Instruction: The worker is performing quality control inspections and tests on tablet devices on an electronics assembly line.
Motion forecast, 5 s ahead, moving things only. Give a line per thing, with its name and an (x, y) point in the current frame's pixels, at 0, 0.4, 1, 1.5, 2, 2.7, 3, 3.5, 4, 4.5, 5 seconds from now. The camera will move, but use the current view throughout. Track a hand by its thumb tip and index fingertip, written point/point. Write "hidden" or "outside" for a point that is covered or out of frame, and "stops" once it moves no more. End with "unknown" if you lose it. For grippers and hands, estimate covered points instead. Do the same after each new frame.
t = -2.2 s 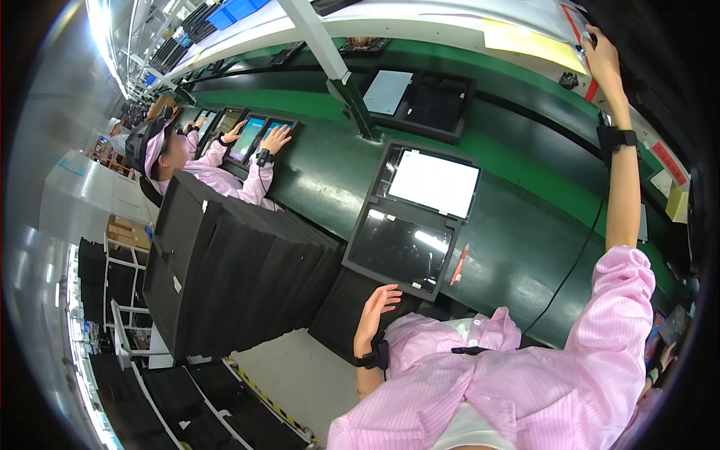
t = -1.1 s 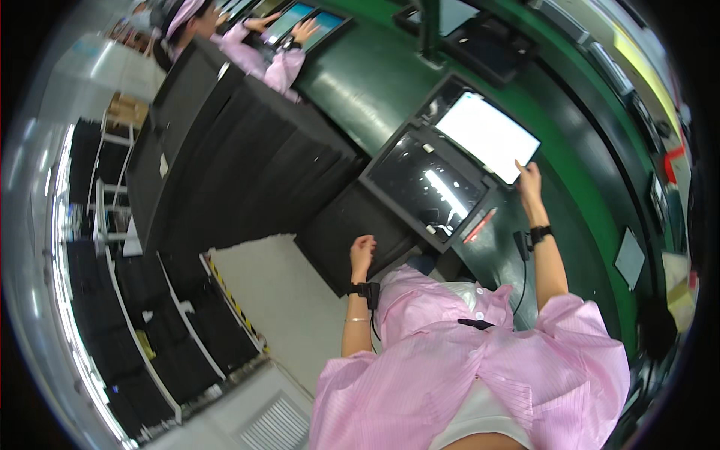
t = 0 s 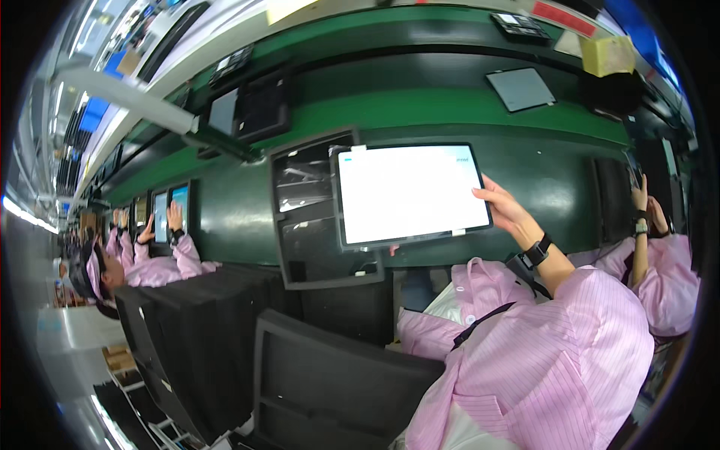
tablet with white screen: (412, 192) (511, 147) (466, 190) (440, 196) stops
black foam tray: (343, 388) (414, 247) (506, 165) (501, 166) (420, 208) stops
gray tablet with protective film: (521, 89) (521, 89) (521, 89) (521, 89) (488, 91) (476, 86) (483, 86) (554, 161) (542, 191) (562, 270) (570, 191)
left hand: (326, 442)/(331, 441) (355, 325)/(342, 321) (443, 241)/(421, 239) (435, 258)/(403, 230) (446, 265)/(416, 224) (444, 263)/(417, 223) (432, 252)/(418, 225) (456, 201)/(463, 184) (460, 250)/(465, 221) (455, 241)/(458, 203) (403, 234)/(404, 210)
right hand: (470, 190)/(457, 173) (553, 183)/(545, 161) (484, 228)/(476, 223) (511, 126)/(516, 119) (498, 111)/(518, 89) (482, 99)/(461, 72) (491, 101)/(488, 87) (551, 164)/(555, 145) (531, 235)/(535, 200) (537, 235)/(536, 218) (551, 182)/(540, 159)

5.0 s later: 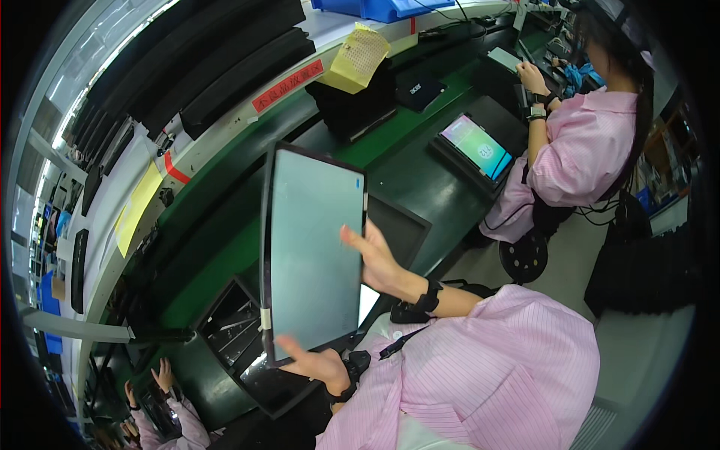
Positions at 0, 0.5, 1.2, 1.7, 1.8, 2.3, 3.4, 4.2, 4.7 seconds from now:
gray tablet with protective film: (315, 250) (313, 249) (309, 283) (311, 277) (312, 277) (320, 264) (353, 292) (370, 291) (371, 279)
left hand: (268, 344)/(268, 325) (292, 347)/(303, 318) (319, 364)/(286, 340) (330, 356)/(288, 336) (335, 355)/(288, 335) (299, 371)/(273, 327) (330, 321)/(347, 331) (267, 312)/(288, 322) (252, 300)/(273, 309)
right hand: (345, 229)/(337, 213) (347, 206)/(345, 191) (329, 221)/(325, 215) (331, 222)/(328, 211) (330, 223)/(329, 208) (327, 221)/(324, 210) (319, 226)/(331, 265) (312, 216)/(351, 266) (298, 207)/(329, 245)

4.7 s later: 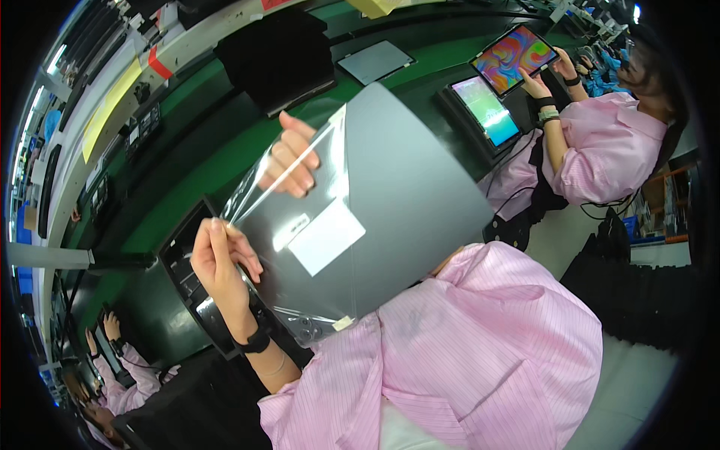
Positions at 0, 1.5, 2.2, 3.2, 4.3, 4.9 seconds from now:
gray tablet with protective film: (360, 214) (361, 223) (355, 206) (393, 171) (271, 251) (271, 293)
black foam tray: (288, 367) (288, 367) (304, 360) (213, 304) (214, 283) (214, 283)
tablet with pale blue screen: (375, 62) (375, 62) (375, 62) (375, 62) (315, 104) (286, 102)
left hand: (211, 220)/(235, 235) (252, 352)/(256, 346) (347, 385)/(353, 388) (283, 359)/(284, 348) (260, 284)/(258, 281) (277, 314)/(273, 317)
right hand: (289, 113)/(317, 164) (329, 123)/(341, 162) (305, 132)/(297, 149) (381, 108)/(366, 102) (332, 119)/(314, 92) (310, 96)/(294, 92)

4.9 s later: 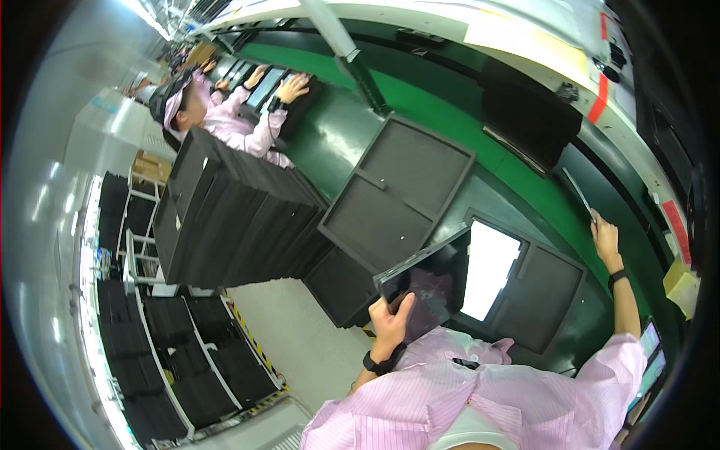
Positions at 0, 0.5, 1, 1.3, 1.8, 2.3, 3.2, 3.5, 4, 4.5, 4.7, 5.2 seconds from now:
gray tablet with protective film: (425, 283) (407, 300) (367, 291) (395, 246) (478, 294) (475, 297) (499, 325) (502, 326) (535, 339) (552, 360) (533, 411) (528, 422)
tablet with pale blue screen: (578, 193) (418, 156) (408, 159) (420, 170) stops
small black stamp: (613, 62) (613, 62) (613, 62) (613, 62) (613, 62) (613, 62) (613, 61) (618, 59) (637, 89) (660, 139) (660, 139) hidden
left hand: (409, 296)/(404, 292) (393, 318)/(388, 319) (346, 307)/(340, 301) (369, 273)/(355, 250) (410, 267)/(416, 266) (449, 274)/(456, 271) (614, 64)/(615, 39) (618, 71)/(623, 43) (593, 190)/(588, 167) (502, 393)/(499, 375) (492, 431)/(494, 426) (519, 344)/(508, 348)
right hand: (592, 227)/(592, 209) (456, 190)/(442, 166) (400, 189)/(404, 180) (452, 253)/(445, 245) (530, 303)/(519, 292) (524, 314)/(513, 297) (534, 349)/(521, 339) (537, 350)/(526, 342) (568, 361)/(557, 348) (575, 361)/(563, 348) (582, 357)/(546, 364) (588, 369)/(539, 399)

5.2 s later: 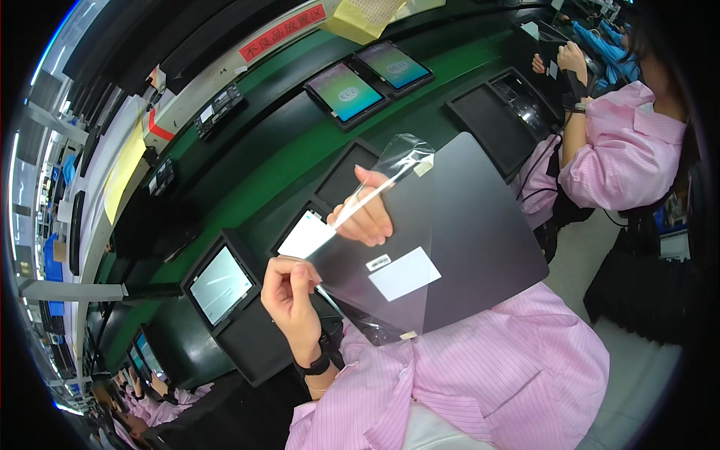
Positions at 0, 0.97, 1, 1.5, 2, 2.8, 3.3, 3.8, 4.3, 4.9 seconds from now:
gray tablet with protective film: (433, 242) (404, 246) (399, 250) (430, 238) (431, 229) (401, 235) (377, 249) (374, 230) (392, 296) (388, 296)
left hand: (300, 262)/(306, 274) (258, 320)/(264, 316) (275, 344)/(274, 329) (252, 307)/(267, 305) (250, 230)/(267, 255) (263, 220)/(278, 237) (264, 216)/(279, 232) (358, 302)/(356, 305) (377, 203)/(389, 236) (388, 193)/(387, 225)
right hand: (365, 163)/(396, 231) (374, 123)/(366, 169) (377, 125)/(370, 170) (358, 132)/(371, 188) (331, 144)/(356, 187) (367, 216)/(371, 222) (359, 218)/(364, 235) (390, 166)/(376, 201) (399, 176)/(397, 223) (364, 208)/(368, 220)

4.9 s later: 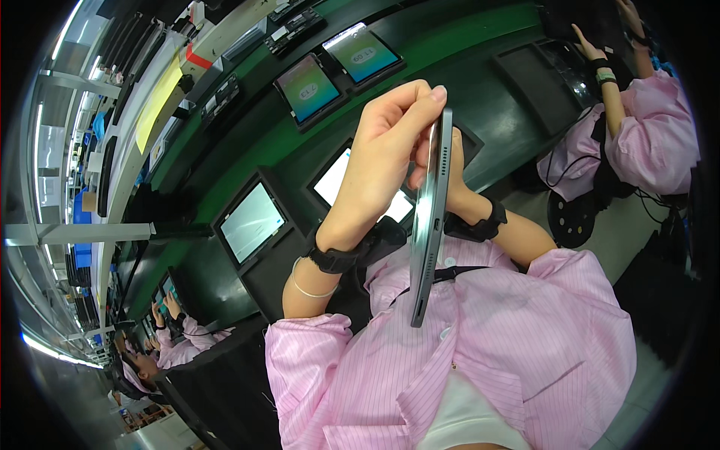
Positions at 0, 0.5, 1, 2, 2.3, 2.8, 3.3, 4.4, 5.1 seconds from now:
gray tablet with protective film: (431, 217) (470, 154) (331, 162) (395, 212) (408, 208) (397, 229) (337, 230) (354, 238) (325, 178)
left hand: (439, 89)/(436, 126) (348, 251)/(396, 177) (152, 233)/(208, 194) (211, 136)/(277, 153) (223, 123)/(296, 145) (212, 132)/(263, 158) (185, 183)/(216, 191) (242, 197)/(243, 186) (286, 166)/(294, 168)
right hand: (411, 125)/(414, 139) (500, 114)/(491, 141) (452, 203)/(451, 153) (416, 96)/(413, 104) (393, 95)/(393, 102) (379, 91)/(380, 99) (329, 70)/(327, 74) (330, 102)/(344, 104) (363, 125)/(372, 121)

